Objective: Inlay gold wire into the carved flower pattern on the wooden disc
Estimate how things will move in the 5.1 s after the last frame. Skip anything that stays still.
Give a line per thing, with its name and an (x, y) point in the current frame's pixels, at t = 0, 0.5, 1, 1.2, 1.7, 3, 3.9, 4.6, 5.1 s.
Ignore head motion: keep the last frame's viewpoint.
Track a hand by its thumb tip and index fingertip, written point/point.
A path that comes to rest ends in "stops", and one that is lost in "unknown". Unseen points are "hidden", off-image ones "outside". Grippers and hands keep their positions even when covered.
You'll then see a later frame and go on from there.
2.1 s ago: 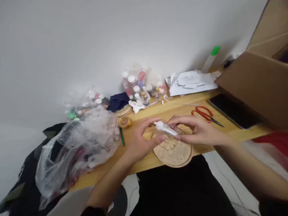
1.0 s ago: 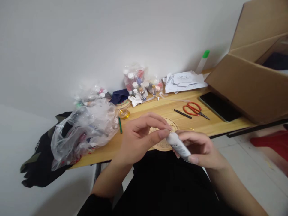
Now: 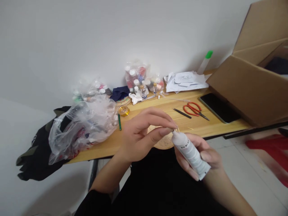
white glue tube: (190, 154) (187, 151) (186, 149) (186, 148) (187, 149) (190, 148) (187, 135) (192, 133) (189, 133)
left hand: (172, 130)/(181, 128) (169, 126)/(177, 125) (168, 124)/(174, 127) (170, 128)/(176, 128) (169, 128)/(176, 132) (172, 126)/(175, 132) (167, 119)/(166, 124) (162, 113)/(157, 116) (169, 119)/(166, 122)
right hand: (201, 154)/(177, 145) (197, 150)/(173, 141) (191, 145)/(171, 142) (188, 143)/(176, 146) (189, 144)/(178, 147) (203, 152)/(187, 137) (190, 145)/(188, 132) (194, 140)/(196, 128) (193, 140)/(195, 130)

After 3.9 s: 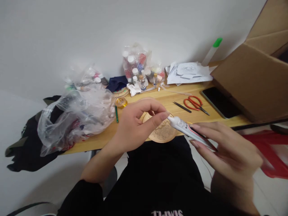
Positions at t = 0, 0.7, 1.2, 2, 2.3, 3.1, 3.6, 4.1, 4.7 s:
white glue tube: (189, 131) (195, 129) (193, 129) (189, 125) (189, 126) (189, 127) (189, 123) (187, 122) (186, 121)
left hand: (170, 113)/(168, 118) (165, 105)/(159, 108) (171, 113)/(169, 116) (167, 106)/(164, 110) (176, 109)/(171, 106) (171, 105)/(167, 114) (162, 101)/(158, 114) (169, 110)/(165, 118) (171, 109)/(173, 112)
right hand: (191, 141)/(192, 127) (196, 136)/(203, 124) (195, 136)/(202, 126) (191, 135)/(198, 123) (196, 132)/(190, 122) (190, 128)/(181, 132) (190, 125)/(181, 129) (188, 123)/(179, 127) (187, 122)/(182, 130)

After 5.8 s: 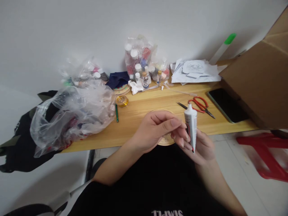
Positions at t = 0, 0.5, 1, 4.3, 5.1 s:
white glue tube: (191, 125) (188, 124) (188, 122) (171, 94) (168, 94)
left hand: (189, 121)/(188, 130) (180, 112)/(173, 123) (149, 114)/(139, 133) (124, 149)/(121, 146) (117, 145)/(124, 132)
right hand: (193, 128)/(187, 133) (191, 125)/(185, 132) (189, 124)/(180, 125) (174, 91)/(170, 95) (168, 95)/(169, 95)

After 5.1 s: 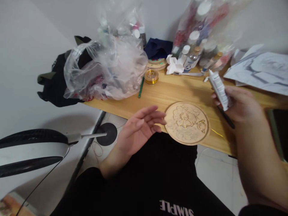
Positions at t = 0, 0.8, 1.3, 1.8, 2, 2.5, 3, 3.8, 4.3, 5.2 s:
right hand: (220, 89)/(218, 91) (218, 91)/(216, 93) (222, 89)/(215, 92) (224, 88)/(216, 94) (223, 89)/(215, 93) (218, 91)/(213, 89) (220, 87)/(220, 89) (222, 79)/(218, 90) (221, 80)/(217, 90) (215, 84)/(217, 90)

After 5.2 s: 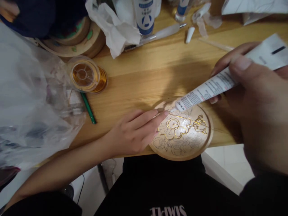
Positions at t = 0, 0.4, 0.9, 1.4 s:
white glue tube: (223, 79) (213, 86) (206, 93) (206, 94)
left hand: (158, 130)/(160, 126) (157, 131)/(164, 121) (156, 132)/(165, 121) (157, 130)/(163, 122)
right hand: (223, 64)/(225, 74) (219, 67)/(212, 78) (209, 76)/(203, 84) (210, 77)/(201, 84)

